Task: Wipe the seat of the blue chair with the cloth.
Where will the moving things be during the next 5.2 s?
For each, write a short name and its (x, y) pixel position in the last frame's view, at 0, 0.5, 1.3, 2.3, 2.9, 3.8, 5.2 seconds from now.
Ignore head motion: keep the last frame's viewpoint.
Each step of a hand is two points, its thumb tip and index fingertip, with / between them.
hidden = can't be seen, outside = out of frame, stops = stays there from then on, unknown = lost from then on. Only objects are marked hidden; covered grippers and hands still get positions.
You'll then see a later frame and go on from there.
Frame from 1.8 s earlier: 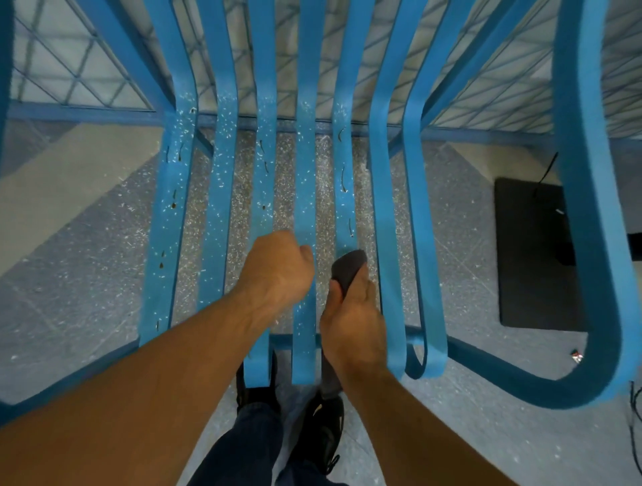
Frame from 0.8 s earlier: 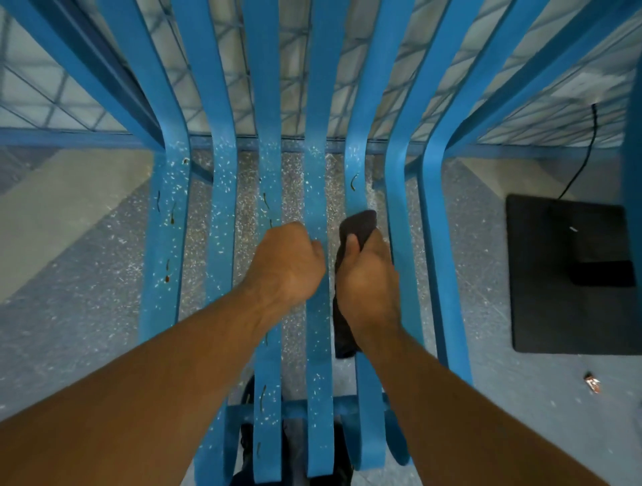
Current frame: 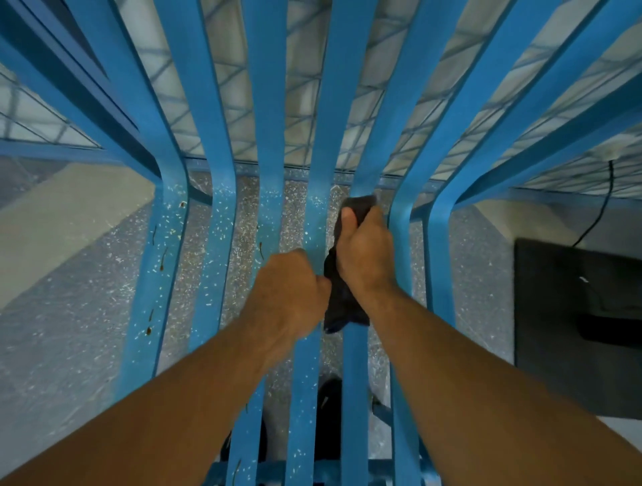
dark grey cloth: (344, 266) (346, 234) (354, 216) (361, 165) (346, 289) outside outside
left hand: (321, 268)/(311, 280) (318, 260)/(309, 271) (303, 253)/(305, 277) (298, 228)/(302, 233) (280, 256)/(276, 231) (255, 483)/(258, 437) outside
right hand: (350, 205)/(359, 213) (373, 181)/(364, 192) (375, 170)/(369, 172) (387, 128)/(387, 135) (356, 266)/(356, 284) outside/(382, 452) outside/(326, 456)

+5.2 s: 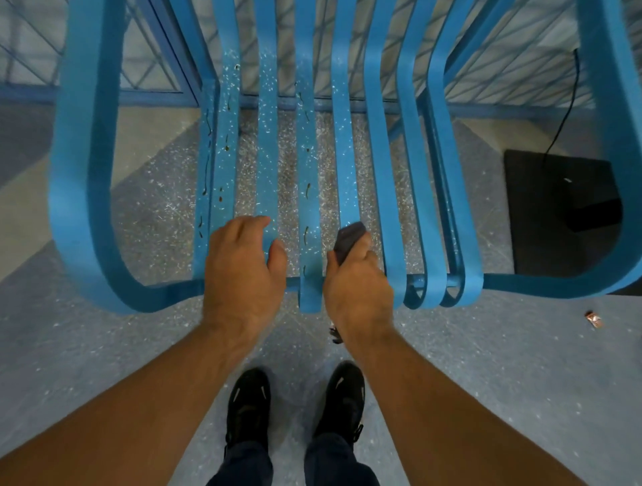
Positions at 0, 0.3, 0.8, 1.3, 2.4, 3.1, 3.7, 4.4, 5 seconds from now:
dark grey cloth: (348, 248) (347, 232) (345, 206) (342, 181) (342, 191) (339, 145) (337, 109) (336, 132) (338, 89)
left hand: (276, 238)/(263, 216) (269, 217)/(232, 185) (275, 216)/(268, 227) (277, 217)/(271, 222) (269, 175)/(273, 172) (274, 131)/(270, 124) (275, 129)/(266, 121) stops
right hand: (331, 250)/(370, 230) (338, 228)/(360, 228) (335, 190)/(356, 199) (342, 167)/(360, 160) (332, 132)/(347, 156) (326, 79)/(343, 97) (326, 50)/(344, 71) (324, 72)/(339, 98) (347, 18)/(348, 35)

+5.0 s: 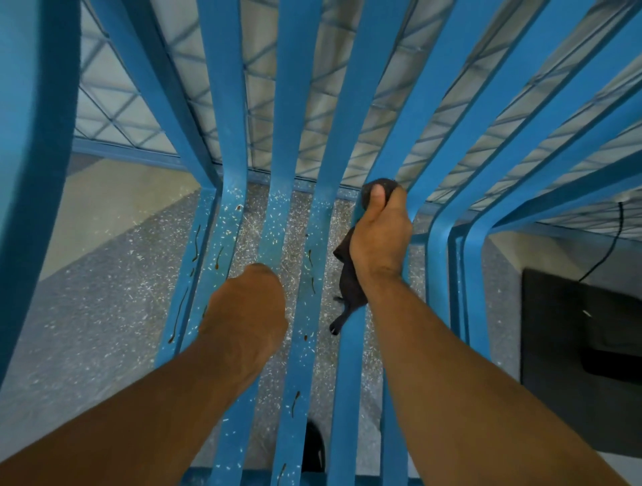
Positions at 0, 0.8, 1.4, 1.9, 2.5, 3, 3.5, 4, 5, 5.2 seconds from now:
dark grey cloth: (356, 251) (347, 356) (345, 358) outside outside outside outside outside outside (267, 473)
left hand: (271, 294)/(261, 286) (273, 299)/(265, 293) (267, 305)/(262, 292) (263, 340)/(243, 326) outside outside outside outside outside outside/(170, 483)
right hand: (381, 183)/(379, 189) (346, 315)/(371, 285) (327, 338)/(353, 288) (347, 446)/(367, 469) outside outside outside outside outside/(308, 455) (259, 467)/(300, 433)

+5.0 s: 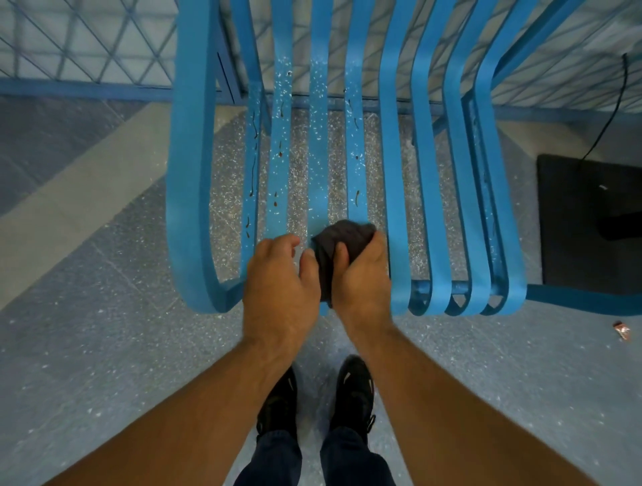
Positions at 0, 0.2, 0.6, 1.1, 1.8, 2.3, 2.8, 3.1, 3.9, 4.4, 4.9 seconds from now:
dark grey cloth: (339, 248) (344, 248) (348, 257) (350, 247) (347, 244) (359, 204) (361, 185) (364, 157) (361, 163) (361, 110) (357, 58)
left hand: (309, 243)/(296, 230) (302, 230)/(289, 217) (293, 203)/(281, 190) (290, 208)/(264, 201) (292, 195)/(278, 200) (374, 198)/(334, 198) (374, 190)/(337, 176) (373, 141)/(343, 156) (374, 161)/(343, 157) (371, 112)/(342, 97) (374, 48)/(345, 57)
right hand: (341, 240)/(373, 228) (339, 240)/(364, 222) (340, 243)/(356, 229) (340, 228)/(366, 225) (349, 197)/(352, 215) (426, 161)/(457, 138) (427, 156)/(457, 133) (426, 155)/(457, 132) (427, 151)/(455, 135) (415, 109)/(438, 92) (417, 110)/(432, 95)

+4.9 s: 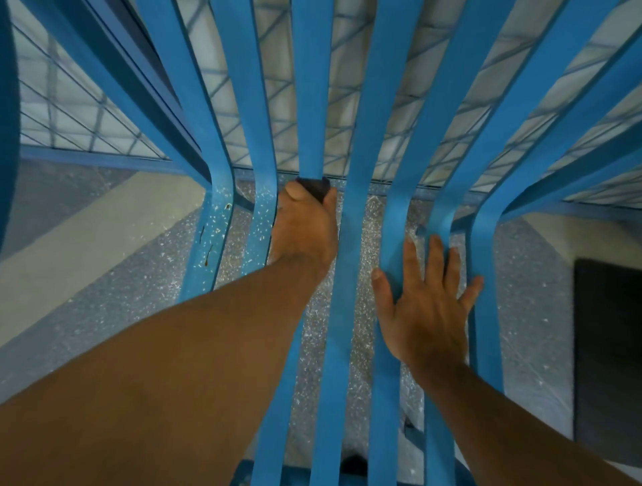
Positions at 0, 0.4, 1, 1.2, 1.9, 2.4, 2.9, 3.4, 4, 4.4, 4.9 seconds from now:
dark grey cloth: (314, 191) (322, 159) (315, 236) (317, 202) (313, 228) (319, 186) (326, 97) (322, 156) (302, 301) (271, 440) outside
left hand: (334, 185)/(302, 187) (332, 145)/(297, 134) (309, 220)/(303, 236) (321, 188)/(310, 202) (323, 220)/(301, 229) (334, 172)/(303, 172) (332, 84)/(285, 75) (336, 145)/(302, 142) (310, 316)/(279, 275) (277, 465)/(258, 408) outside
right hand: (381, 271)/(411, 241) (379, 272)/(410, 246) (378, 270)/(410, 243) (379, 272)/(410, 244) (377, 271)/(410, 241) (380, 272)/(412, 241) (378, 273)/(410, 240) (378, 273)/(411, 239) (378, 271)/(412, 239) (367, 333)/(400, 286) outside

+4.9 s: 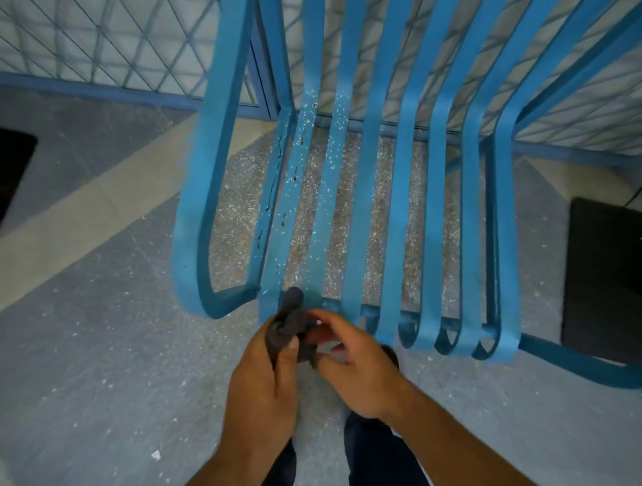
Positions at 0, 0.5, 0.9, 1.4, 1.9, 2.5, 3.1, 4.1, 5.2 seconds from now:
dark grey cloth: (292, 326) (290, 326) (323, 297) (318, 280) (321, 253) (335, 224) (329, 216) (338, 158) (357, 73)
left hand: (293, 336)/(303, 299) (293, 329)/(300, 317) (332, 282)/(307, 285) (329, 289)/(302, 271) (337, 244)/(314, 252) (340, 210)/(318, 226) (342, 211)/(319, 215) (350, 154)/(330, 158) (361, 42)/(340, 45)
right hand: (309, 352)/(297, 321) (305, 349)/(308, 353) (393, 292)/(385, 284) (406, 239)/(428, 215) (406, 238)/(428, 215) (406, 238)/(428, 216) (412, 228)/(428, 218) (404, 160)/(441, 144) (404, 160)/(436, 152)

